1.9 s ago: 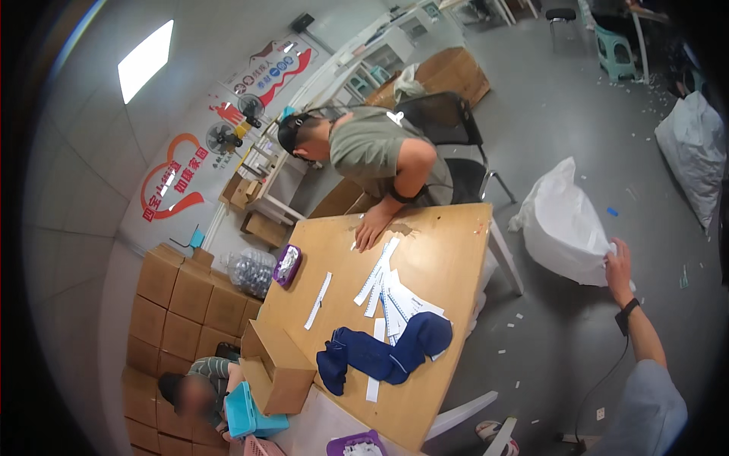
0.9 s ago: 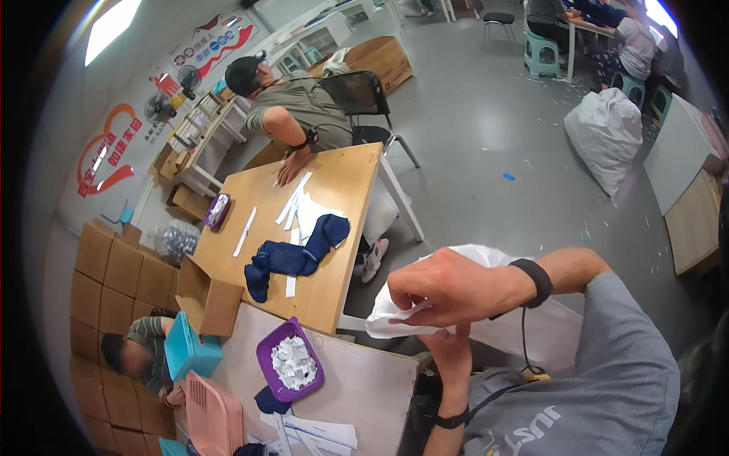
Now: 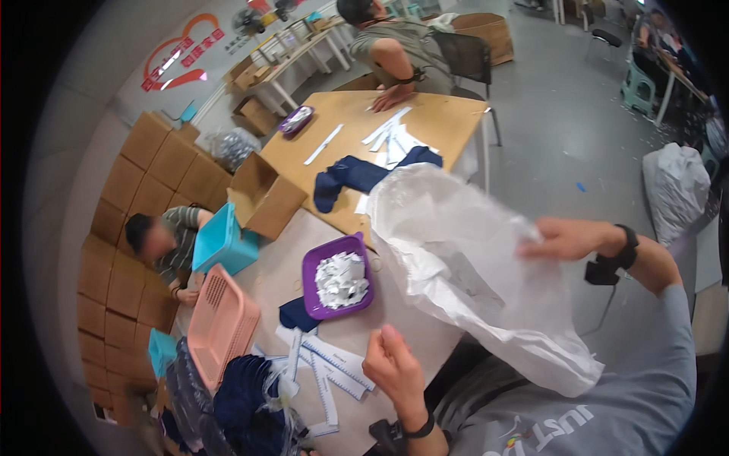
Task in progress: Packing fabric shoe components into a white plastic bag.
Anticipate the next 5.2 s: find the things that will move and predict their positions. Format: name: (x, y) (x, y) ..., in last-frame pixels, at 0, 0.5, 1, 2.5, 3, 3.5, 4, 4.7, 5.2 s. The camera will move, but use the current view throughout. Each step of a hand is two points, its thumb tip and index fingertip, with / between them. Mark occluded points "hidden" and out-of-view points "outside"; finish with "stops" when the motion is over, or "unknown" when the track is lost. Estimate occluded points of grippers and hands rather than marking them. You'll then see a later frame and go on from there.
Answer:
white woven plastic bag: (478, 274) (493, 294) (511, 315) (489, 303) (492, 303) (502, 282) (467, 295) (493, 271) (513, 268)
left hand: (396, 325)/(388, 331) (447, 316)/(437, 296) (429, 337)/(448, 329) (449, 336)/(443, 317) (462, 365)/(447, 354) (474, 351)/(479, 336) (460, 380)/(450, 360) (418, 356)/(413, 346) (405, 341)/(411, 322)
right hand: (517, 251)/(532, 264) (530, 234)/(518, 233) (573, 213)/(571, 180) (493, 272)/(471, 253) (486, 260)/(471, 255) (490, 208)/(480, 204) (441, 223)/(438, 215) (494, 168)/(508, 164) (543, 176)/(553, 168)

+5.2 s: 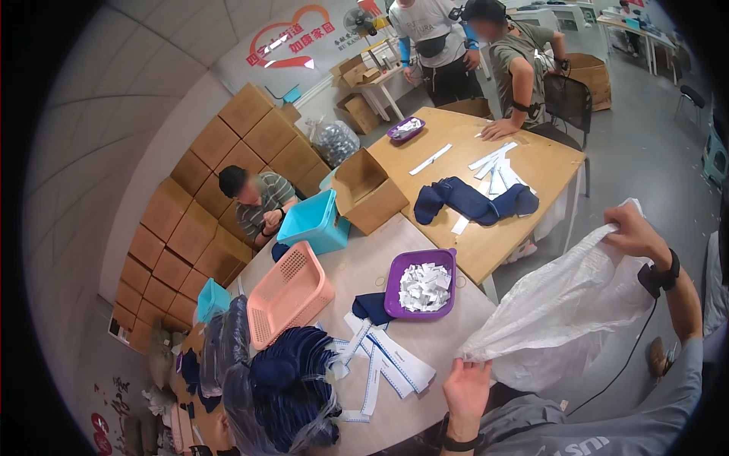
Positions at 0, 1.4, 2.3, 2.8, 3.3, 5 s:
white woven plastic bag: (564, 313) (589, 290) (582, 338) (583, 351) (587, 357) (579, 362)
left hand: (455, 358)/(465, 343) (558, 351)/(561, 364) (468, 401)/(498, 395) (497, 393)/(506, 387) (491, 378)/(502, 377) (494, 398)/(500, 386)
right hand: (605, 237)/(614, 231) (610, 191)/(617, 206) (649, 231)/(647, 241) (607, 311)/(605, 297) (616, 308)/(615, 273) (594, 299)/(600, 319)

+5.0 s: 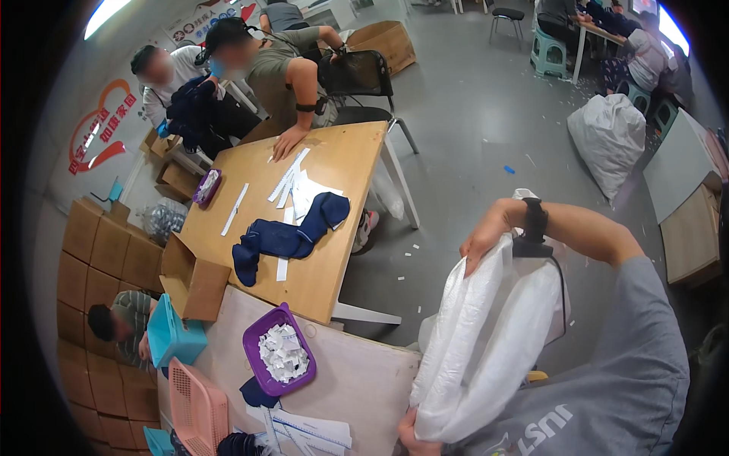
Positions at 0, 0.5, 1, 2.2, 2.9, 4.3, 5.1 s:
white woven plastic bag: (484, 336) (459, 345) (469, 338) (495, 312) (476, 331) (471, 340) (459, 312)
left hand: (422, 413)/(421, 395) (386, 430)/(362, 419) (476, 446)/(474, 437) (432, 338)/(418, 331) (392, 356)/(386, 352) (402, 359)/(390, 353) (459, 372)/(457, 359)
right hand: (459, 276)/(479, 287) (519, 261)/(513, 211) (463, 293)/(476, 263) (543, 297)/(525, 295) (502, 296)/(491, 243) (459, 254)/(470, 256) (447, 285)/(444, 297)

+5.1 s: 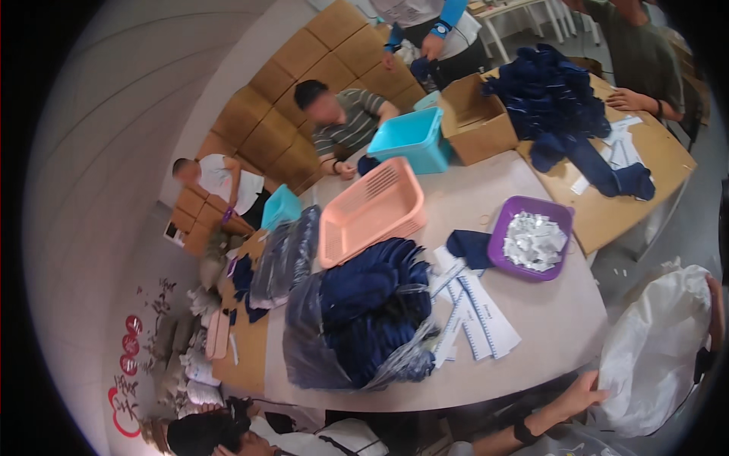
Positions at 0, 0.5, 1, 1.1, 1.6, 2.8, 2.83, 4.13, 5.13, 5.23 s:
white woven plastic bag: (655, 348) (610, 372) (583, 373) (590, 375) (591, 361) (620, 337) (613, 339) (575, 356) stops
bunch of navy fabric shoe pieces: hidden hidden hidden hidden (366, 260) (595, 168) stops
bunch of navy fabric shoe pieces: hidden hidden hidden hidden hidden hidden hidden (422, 284) (428, 276) (412, 266)
left hand: (609, 388)/(613, 378) (534, 346)/(537, 346) (474, 314)/(461, 308) (417, 302)/(379, 279) (329, 289)/(315, 279) (576, 192)/(555, 187) (578, 200)/(562, 192) (296, 266)/(274, 267) (432, 302)/(410, 272) (415, 285)/(401, 268)
right hand: (670, 321)/(660, 327) (654, 336)/(658, 318) (620, 356)/(626, 342) (612, 350)/(617, 338) (578, 360)/(581, 346) (573, 363)/(579, 348) (573, 363)/(580, 348) (584, 352)/(593, 340) stops

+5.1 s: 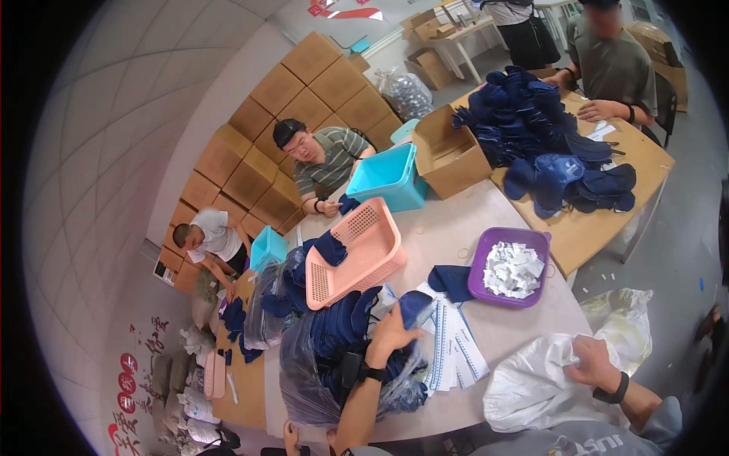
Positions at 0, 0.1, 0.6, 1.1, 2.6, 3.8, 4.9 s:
bunch of navy fabric shoe pieces: (413, 310) (397, 302) (360, 307) (317, 204) (580, 154) hidden hidden
bunch of navy fabric shoe pieces: hidden hidden hidden hidden (347, 302) (573, 150) (573, 150)
bunch of navy fabric shoe pieces: hidden hidden hidden hidden hidden (340, 325) (214, 278)
left hand: (420, 334)/(396, 306) (401, 319)/(388, 304) (375, 320)/(359, 313) (329, 230)/(281, 240) (339, 317)/(331, 309) (353, 341)/(335, 336) (229, 301)/(209, 297)

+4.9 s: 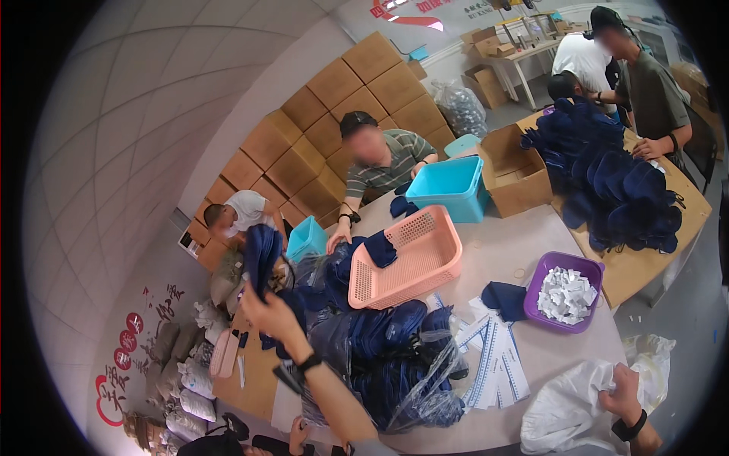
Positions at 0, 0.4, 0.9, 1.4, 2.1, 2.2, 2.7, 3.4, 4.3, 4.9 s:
bunch of navy fabric shoe pieces: (264, 260) (323, 288) (323, 288) (323, 288) (323, 288) (323, 288) hidden hidden hidden hidden
bunch of navy fabric shoe pieces: (401, 321) (401, 321) (406, 320) (406, 306) (244, 324) (278, 337) (281, 343) hidden hidden hidden
bunch of navy fabric shoe pieces: hidden hidden hidden hidden hidden hidden (378, 326) (263, 333) (275, 358) (275, 358)
bunch of navy fabric shoe pieces: hidden hidden hidden hidden hidden hidden hidden (362, 334) (364, 329) (382, 316)
left hand: (268, 287)/(246, 279) (378, 327)/(366, 322) (400, 319)/(391, 313) (403, 327)/(394, 317) (271, 343)/(244, 336) (295, 350)/(271, 344) (377, 338)/(364, 331) (278, 349)/(257, 334) (372, 339)/(355, 331) (367, 329)/(345, 316)
right hand: (605, 392)/(612, 381) (609, 391)/(616, 379) (605, 391)/(609, 379) (608, 391)/(612, 378) (617, 391)/(623, 361) (620, 394)/(628, 364) (612, 395)/(617, 376) (622, 388)/(628, 361) (609, 389)/(613, 377) (610, 387)/(614, 376)

